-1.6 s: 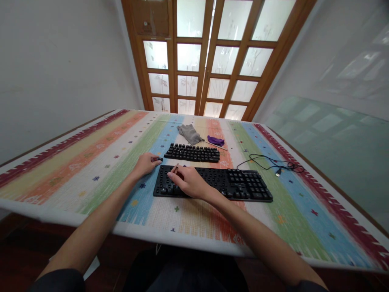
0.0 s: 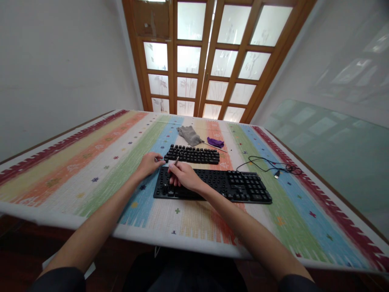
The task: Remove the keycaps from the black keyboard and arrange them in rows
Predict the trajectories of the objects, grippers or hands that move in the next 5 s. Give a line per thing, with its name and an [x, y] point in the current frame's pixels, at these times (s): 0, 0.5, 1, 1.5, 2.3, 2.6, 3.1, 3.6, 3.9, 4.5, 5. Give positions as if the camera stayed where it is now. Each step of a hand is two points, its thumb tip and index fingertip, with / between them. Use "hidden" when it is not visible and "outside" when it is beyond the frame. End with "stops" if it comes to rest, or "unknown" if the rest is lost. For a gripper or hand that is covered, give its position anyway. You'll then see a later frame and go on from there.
wire keycap puller: [175, 165] [181, 158] [184, 165] [172, 181] [181, 168] [185, 166] [188, 165] [189, 165] [190, 165] [194, 163] [197, 165]
small black keycap: [165, 187] [172, 170] [170, 162] [170, 162] [170, 162] hidden hidden hidden hidden hidden hidden
small black keycap: [171, 194] [171, 194] [171, 194] hidden hidden hidden hidden hidden [182, 179] [185, 173] [183, 172]
left hand: [165, 161]/[163, 161] [174, 176]/[173, 171] [170, 165]/[167, 163] [171, 164]/[171, 161] [170, 164]/[172, 162] [169, 164]/[172, 161] [171, 163]/[174, 162] [171, 163]/[174, 162] [171, 163]/[173, 162] [180, 174]/[184, 169] [181, 175]/[181, 173]
right hand: [168, 166]/[169, 173] [177, 159]/[178, 165] [178, 166]/[180, 174] [165, 187]/[168, 192] [174, 169]/[175, 178] [179, 167]/[179, 175] [181, 165]/[181, 174] [183, 165]/[182, 174] [183, 165]/[184, 173] [191, 163]/[189, 169] [192, 164]/[193, 171]

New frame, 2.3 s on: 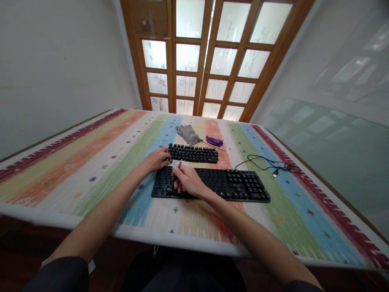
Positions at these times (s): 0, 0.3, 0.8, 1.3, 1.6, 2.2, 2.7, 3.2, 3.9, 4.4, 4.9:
wire keycap puller: [179, 167] [184, 165] [186, 164] [187, 164] [188, 164] [192, 162] [195, 164] [202, 162] [203, 162] [198, 176] [194, 197]
small black keycap: hidden hidden hidden hidden [181, 178] [184, 172] [182, 171] [175, 161] stops
left hand: [169, 162]/[170, 161] [168, 163]/[170, 160] [170, 162]/[173, 161] [170, 162]/[172, 161] [170, 162]/[172, 161] [179, 173]/[183, 168] [179, 173]/[180, 172] [174, 163]/[175, 162] [173, 162]/[176, 161] [181, 191]/[180, 186] [180, 195]/[179, 192]
right hand: [172, 168]/[173, 177] [177, 165]/[177, 174] [180, 164]/[180, 172] [181, 164]/[181, 173] [182, 164]/[182, 172] [189, 161]/[188, 168] [190, 163]/[191, 170] [197, 162]/[196, 169] [197, 163]/[196, 171] [196, 179]/[199, 182] [196, 197]/[197, 193]

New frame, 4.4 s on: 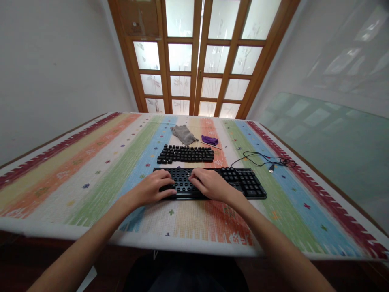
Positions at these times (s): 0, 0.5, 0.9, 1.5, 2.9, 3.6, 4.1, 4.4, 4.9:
wire keycap puller: [192, 177] [190, 198] [190, 200] [189, 195] [189, 165] [188, 166] [189, 165] [200, 154] [218, 162]
long black spacebar keycap: [183, 195] [182, 195] [181, 195] [181, 190] [181, 163] [181, 162] [182, 163] stops
left hand: [175, 193]/[175, 188] [175, 196]/[174, 194] [174, 198]/[175, 194] [174, 191]/[175, 189] [174, 164]/[174, 163] [176, 166]/[178, 164] [177, 167]/[178, 164] [177, 167]/[178, 162] [195, 184]/[198, 181]
right hand: [190, 179]/[193, 183] [192, 198]/[193, 193] [189, 199]/[191, 193] [190, 193]/[192, 188] [189, 166]/[191, 165] [189, 164]/[190, 163] [190, 164]/[189, 164] [197, 155]/[196, 154] [213, 164]/[212, 169]

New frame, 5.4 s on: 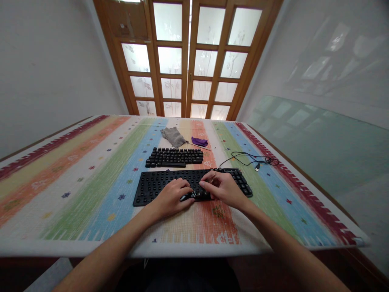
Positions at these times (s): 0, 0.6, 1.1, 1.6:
wire keycap puller: [208, 180] [204, 184] [194, 177] [204, 181]
right hand: [200, 184]/[202, 186] [195, 187]/[199, 189] [187, 183]/[190, 186] [195, 188]/[196, 191]

